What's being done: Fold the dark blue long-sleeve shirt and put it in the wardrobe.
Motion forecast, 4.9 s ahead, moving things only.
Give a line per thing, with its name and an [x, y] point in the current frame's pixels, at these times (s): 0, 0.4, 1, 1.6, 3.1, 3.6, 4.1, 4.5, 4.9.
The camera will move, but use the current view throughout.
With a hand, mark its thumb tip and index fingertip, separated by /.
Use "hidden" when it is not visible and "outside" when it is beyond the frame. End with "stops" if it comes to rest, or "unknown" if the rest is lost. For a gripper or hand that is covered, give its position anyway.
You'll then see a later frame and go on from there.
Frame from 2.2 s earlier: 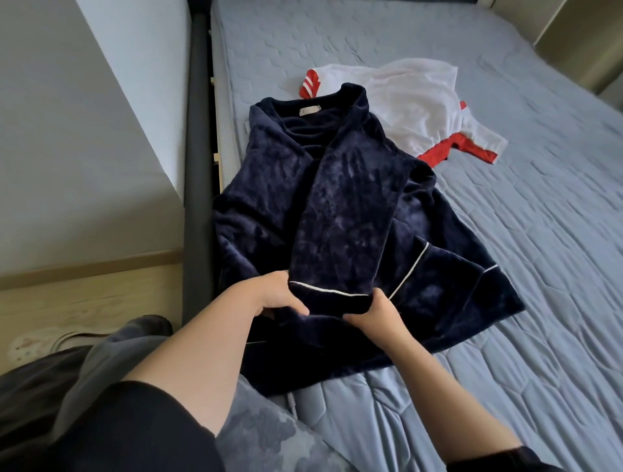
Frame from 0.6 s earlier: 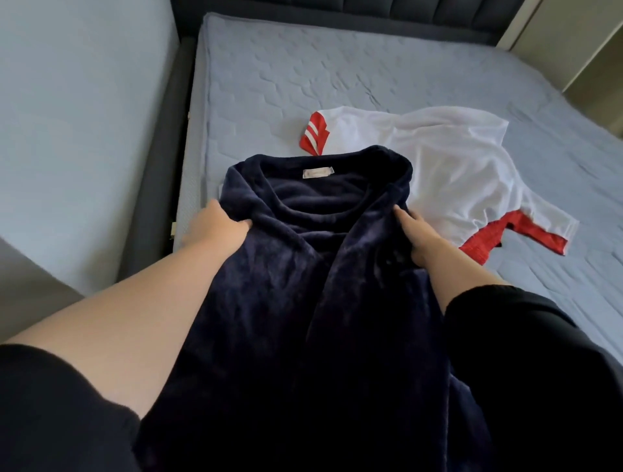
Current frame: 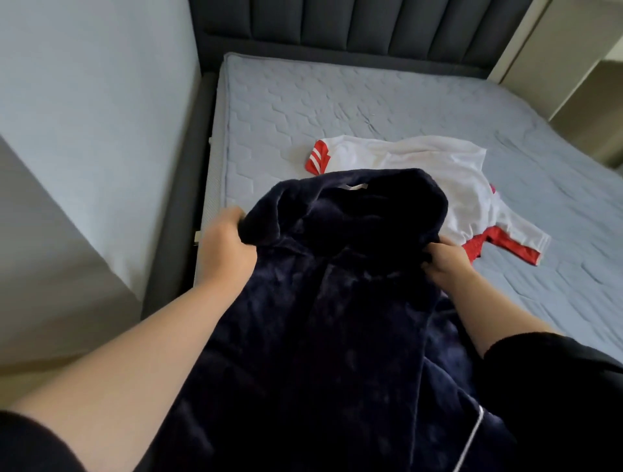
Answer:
dark blue long-sleeve shirt: [326, 326] [352, 400] [354, 409] [335, 383] [332, 378] [341, 386] [343, 350] [358, 404] [361, 407]
left hand: [245, 230]/[247, 233] [240, 329]/[238, 311] [265, 374]/[264, 361] [214, 280]/[219, 285] [276, 313]/[266, 247] [237, 292]/[240, 284] [205, 272]/[206, 246] outside/[251, 445] [354, 359]/[336, 306]
right hand: [421, 255]/[417, 241] [466, 316]/[455, 323] [440, 346]/[435, 350] [444, 269]/[438, 279] [363, 295]/[340, 249] [391, 266]/[386, 272] [451, 246]/[438, 233] [473, 440]/[453, 408] [451, 438]/[441, 426]

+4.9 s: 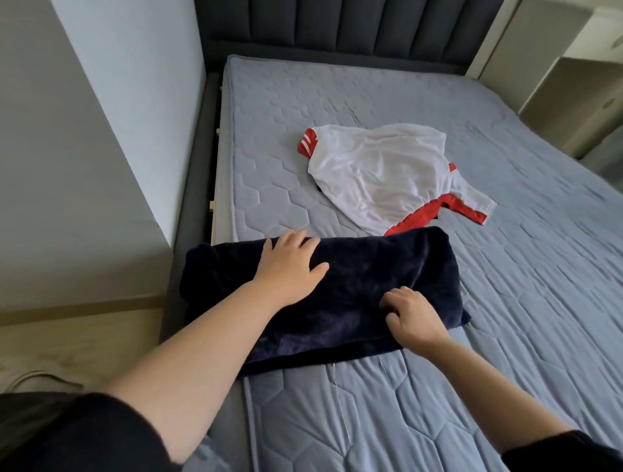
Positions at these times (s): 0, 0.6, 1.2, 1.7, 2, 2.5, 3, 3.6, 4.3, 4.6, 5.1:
dark blue long-sleeve shirt: [331, 297] [332, 299] [323, 302] [314, 306] [320, 304] [319, 304] [320, 304] [325, 304] [307, 296] [250, 295] [267, 292]
left hand: [325, 261]/[315, 234] [319, 303]/[312, 265] [263, 282]/[250, 255] [198, 266]/[197, 275] [204, 249]/[203, 271] [187, 258]/[197, 281] [255, 309]/[255, 268] [233, 300]/[186, 294] [209, 257]/[212, 250] [120, 247]/[104, 266] [187, 251]/[209, 241]
right hand: [389, 315]/[386, 312] [409, 266]/[416, 256] [315, 275]/[327, 253] [313, 277]/[324, 256] [309, 277]/[320, 259] [317, 274]/[324, 257] [315, 276]/[326, 254] [287, 294]/[299, 264] [283, 270]/[294, 246] [234, 240]/[233, 241] unknown

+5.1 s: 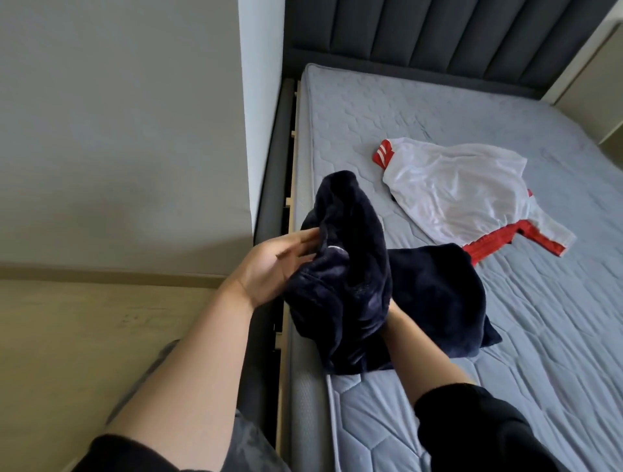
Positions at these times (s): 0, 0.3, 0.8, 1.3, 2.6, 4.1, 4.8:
dark blue long-sleeve shirt: [375, 287] [385, 292] [396, 292] [426, 289] [387, 270] [372, 281] [372, 281]
left hand: [306, 240]/[325, 234] [368, 280]/[382, 261] [375, 289]/[366, 253] [405, 310]/[401, 266] [346, 293]/[352, 277] [361, 272]/[355, 240] [393, 256]/[379, 225]

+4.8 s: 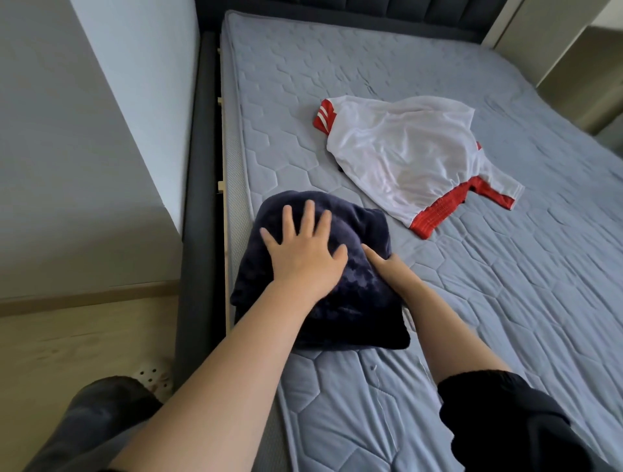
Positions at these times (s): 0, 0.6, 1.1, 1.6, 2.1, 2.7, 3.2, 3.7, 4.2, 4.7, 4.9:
dark blue long-sleeve shirt: [323, 272] [314, 271] outside hidden hidden hidden hidden hidden hidden hidden hidden
left hand: [341, 243]/[322, 207] [310, 235]/[301, 206] outside unknown
right hand: [360, 244]/[367, 256] [345, 257]/[342, 261] outside/[7, 204] unknown

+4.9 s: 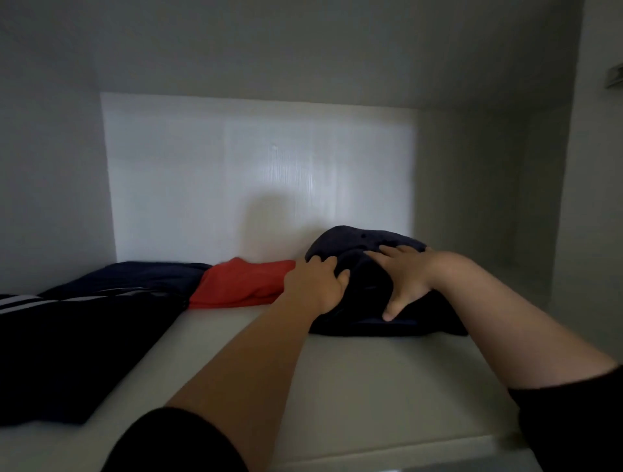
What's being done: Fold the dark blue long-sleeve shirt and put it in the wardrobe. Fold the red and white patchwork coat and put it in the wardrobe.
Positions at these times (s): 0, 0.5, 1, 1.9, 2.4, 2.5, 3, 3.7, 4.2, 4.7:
dark blue long-sleeve shirt: [378, 282] [345, 266] [346, 262] [352, 292] [352, 292] [352, 292] hidden hidden hidden hidden
left hand: [345, 269]/[332, 258] [302, 300]/[290, 269] [294, 305]/[287, 280] outside unknown
right hand: [385, 319]/[366, 251] [367, 295]/[356, 242] [356, 284]/[357, 238] outside unknown

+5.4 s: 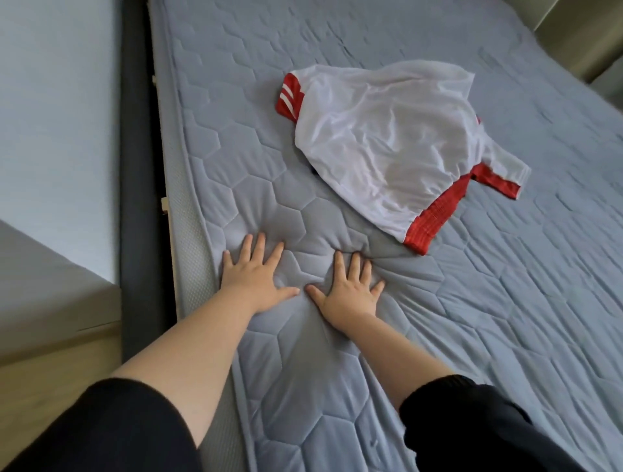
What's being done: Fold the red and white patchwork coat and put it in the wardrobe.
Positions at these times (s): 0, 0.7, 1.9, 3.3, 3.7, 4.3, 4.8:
red and white patchwork coat: [394, 146] [393, 150] [403, 251] [380, 294] [396, 278] [166, 245] hidden
left hand: [300, 285]/[279, 237] [292, 264]/[276, 235] [321, 334]/[343, 343] [273, 357]/[271, 334] [314, 374]/[302, 334] unknown
right hand: [308, 283]/[339, 250] [367, 239]/[365, 245] [375, 433]/[339, 320] [331, 434]/[302, 343] [347, 330]/[332, 331] unknown

